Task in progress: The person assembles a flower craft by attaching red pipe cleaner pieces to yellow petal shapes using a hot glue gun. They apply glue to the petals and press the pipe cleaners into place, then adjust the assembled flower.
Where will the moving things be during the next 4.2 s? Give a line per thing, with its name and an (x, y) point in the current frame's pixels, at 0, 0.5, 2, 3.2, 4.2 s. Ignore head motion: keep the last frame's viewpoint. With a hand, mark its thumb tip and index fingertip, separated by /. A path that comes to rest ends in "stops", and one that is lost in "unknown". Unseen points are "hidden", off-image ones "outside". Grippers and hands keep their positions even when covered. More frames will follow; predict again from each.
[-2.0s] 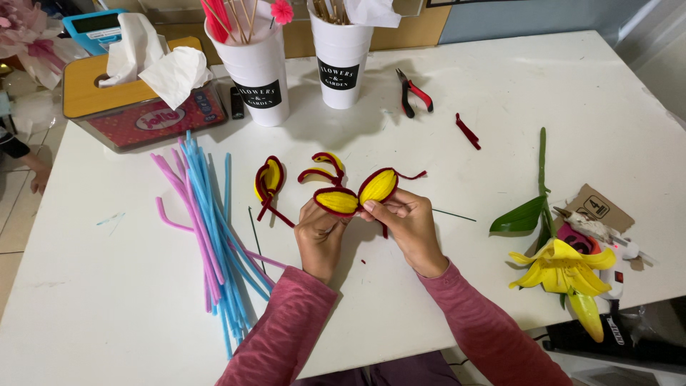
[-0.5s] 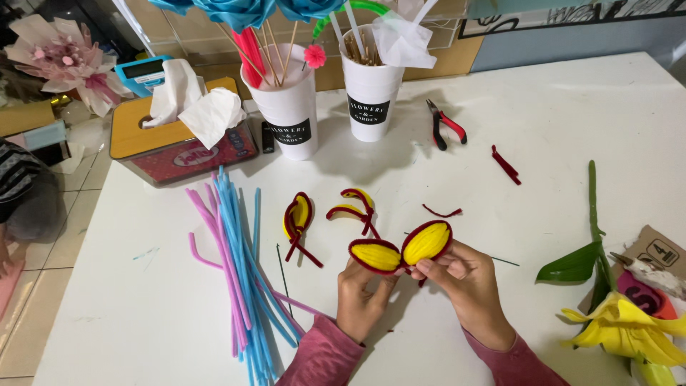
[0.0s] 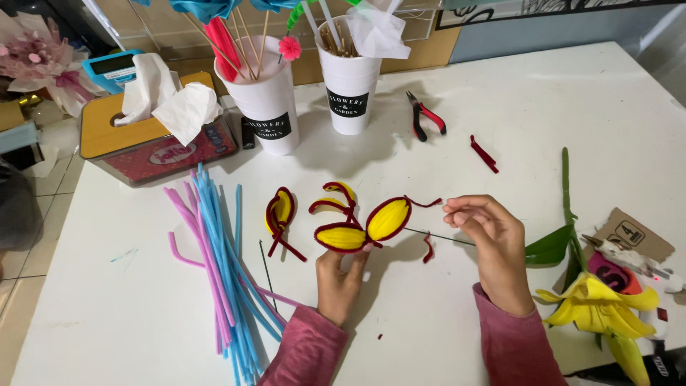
yellow artificial lily with green stem: (587, 295) (587, 295) (587, 295) (587, 295) (596, 125)
short curved red pipe cleaner piece: (429, 248) (429, 248) (400, 269) (398, 241) (401, 240)
left hand: (370, 247)/(371, 242) (359, 242)/(359, 227) (355, 243)/(364, 241) (381, 249)/(386, 249) (382, 250)/(386, 253)
right hand: (455, 216)/(450, 206) (457, 254)/(451, 240) (411, 274)/(408, 271) (645, 246)/(620, 238) (654, 119)/(648, 110)

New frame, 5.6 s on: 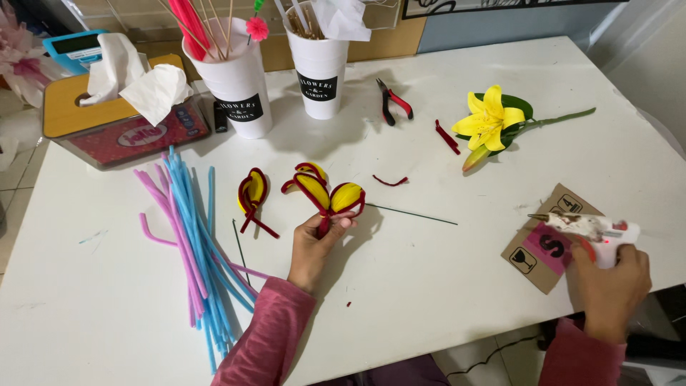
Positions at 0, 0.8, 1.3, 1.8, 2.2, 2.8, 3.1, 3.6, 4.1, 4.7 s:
joined pair of yellow petals with red edges: (329, 197) (346, 206) (358, 207) (348, 205) (328, 196) stops
white hot glue gun: (595, 233) (416, 210) (410, 213) (408, 220) (400, 231) (401, 228) (400, 229) (400, 229) (403, 229) (531, 226)
short curved red pipe cleaner piece: (359, 209) (369, 227) (376, 231) (362, 239) (347, 228) stops
left hand: (348, 221)/(351, 218) (378, 229)/(372, 225) (368, 232)/(375, 240) (365, 234)/(364, 240) (348, 219)/(355, 222) (344, 219)/(344, 224) stops
right hand: (578, 247)/(610, 246) (383, 224)/(403, 215) (379, 232)/(396, 216) (384, 246)/(395, 226) (400, 260)/(414, 248) (404, 256)/(419, 256) (403, 256)/(411, 250) (405, 257)/(416, 256) (406, 257)/(416, 253) (516, 255)/(528, 238)

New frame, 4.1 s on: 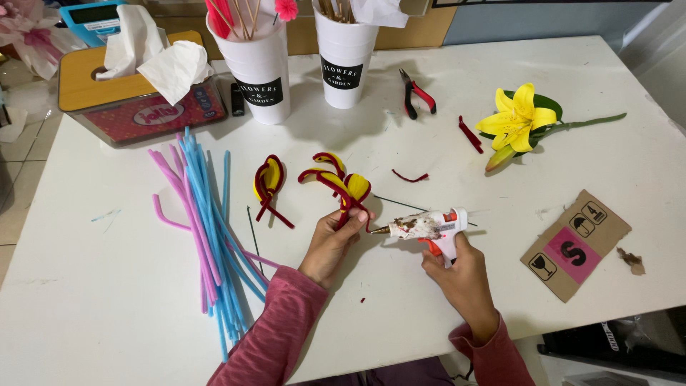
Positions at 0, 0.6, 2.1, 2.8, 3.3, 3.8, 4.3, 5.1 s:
white hot glue gun: (431, 228) (568, 233) (598, 254) stops
short curved red pipe cleaner piece: (411, 178) (411, 178) (396, 210) (388, 224) (381, 232) (380, 232) (374, 236) (364, 251)
right hand: (426, 257)/(437, 253) (542, 261)/(555, 244) (413, 211)/(391, 205) (392, 217)/(387, 210) (384, 227)/(381, 222) (386, 224)/(378, 221) (381, 226)/(372, 226) (374, 236)/(368, 244)

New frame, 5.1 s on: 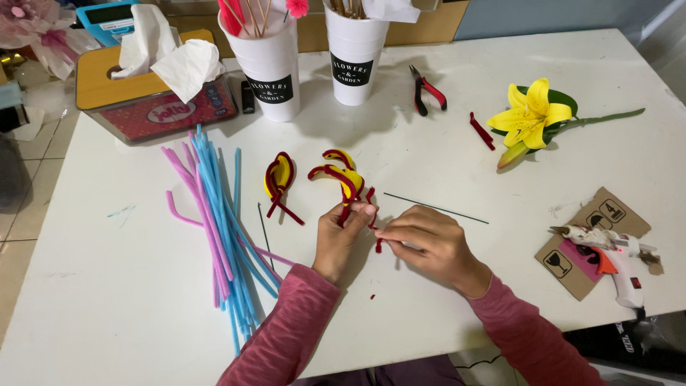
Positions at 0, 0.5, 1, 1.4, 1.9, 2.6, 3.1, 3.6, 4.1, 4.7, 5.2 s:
joined pair of yellow petals with red edges: (348, 184) (343, 182) (356, 190) (374, 210) (378, 204) (385, 197) (386, 195) (384, 195) (373, 193) (376, 194) (367, 191)
short curved red pipe cleaner piece: (373, 218) (371, 217) (379, 230) (392, 251) (414, 239) (406, 210) (399, 207) (401, 206) (392, 204) (389, 206) (374, 205)
short curved red pipe cleaner piece: (378, 243) (430, 198) (438, 198) stops
left hand: (380, 205)/(377, 208) (371, 203)/(370, 205) (385, 223)/(383, 221) (395, 253)/(395, 247) (365, 235)/(387, 238) (373, 217)/(388, 212) (380, 218)/(391, 203) (383, 219)/(391, 209) (369, 216)/(369, 203) (371, 215)/(371, 209) (361, 213)/(366, 214)
right hand: (385, 231)/(378, 239) (437, 193)/(436, 189) (445, 211)/(448, 178) (395, 236)/(385, 221) (421, 233)/(419, 228) (409, 206)/(408, 198) (402, 204)/(403, 198) (406, 202)/(407, 197) (397, 202)/(397, 198) (395, 203)/(395, 199) (382, 215)/(385, 203)

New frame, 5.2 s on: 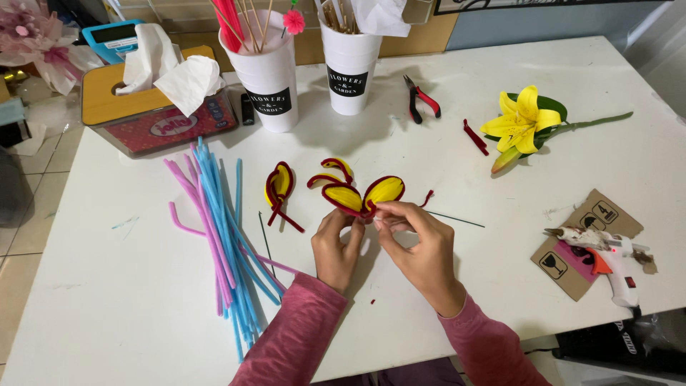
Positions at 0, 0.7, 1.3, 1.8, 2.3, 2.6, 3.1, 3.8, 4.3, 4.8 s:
joined pair of yellow petals with red edges: (363, 197) (383, 220) (382, 218) (382, 215) (377, 213) (375, 216) (378, 218) (382, 207) (385, 203) (380, 202)
short curved red pipe cleaner piece: (370, 210) (384, 228) (383, 223) (383, 221) (379, 222) (380, 226) (379, 219) (380, 213) stops
left hand: (358, 219)/(363, 219) (372, 232)/(372, 223) (375, 230)/(372, 219) (373, 229)/(373, 216) (368, 227)/(370, 220) (369, 226)/(372, 219) (370, 226)/(371, 221) (368, 223)/(372, 208) (365, 222)/(365, 213) (371, 217)/(367, 209)
right hand: (377, 220)/(380, 208) (367, 232)/(375, 214) (368, 231)/(374, 213) (367, 231)/(374, 214) (367, 239)/(377, 229) (374, 233)/(377, 230) (369, 230)/(377, 215) (375, 229)/(383, 226) (383, 226)/(389, 220) (373, 220)/(376, 212)

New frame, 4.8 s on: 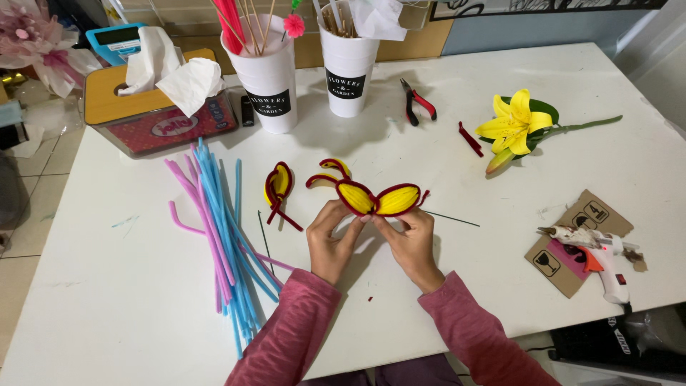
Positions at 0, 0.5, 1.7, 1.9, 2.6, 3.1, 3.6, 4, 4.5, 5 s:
left hand: (369, 214)/(364, 206) (365, 212)/(363, 206) (362, 212)/(353, 193) (353, 216)/(319, 185) (390, 216)/(384, 200) (382, 216)/(375, 199) (376, 211)/(365, 188) (372, 213)/(350, 186) (375, 217)/(366, 203) (373, 213)/(365, 198)
right hand: (370, 217)/(373, 210) (375, 215)/(374, 209) (369, 211)/(371, 198) (367, 210)/(367, 199) (376, 211)/(379, 203) (381, 213)/(379, 195) (378, 213)/(374, 194) (374, 214)/(374, 201) stops

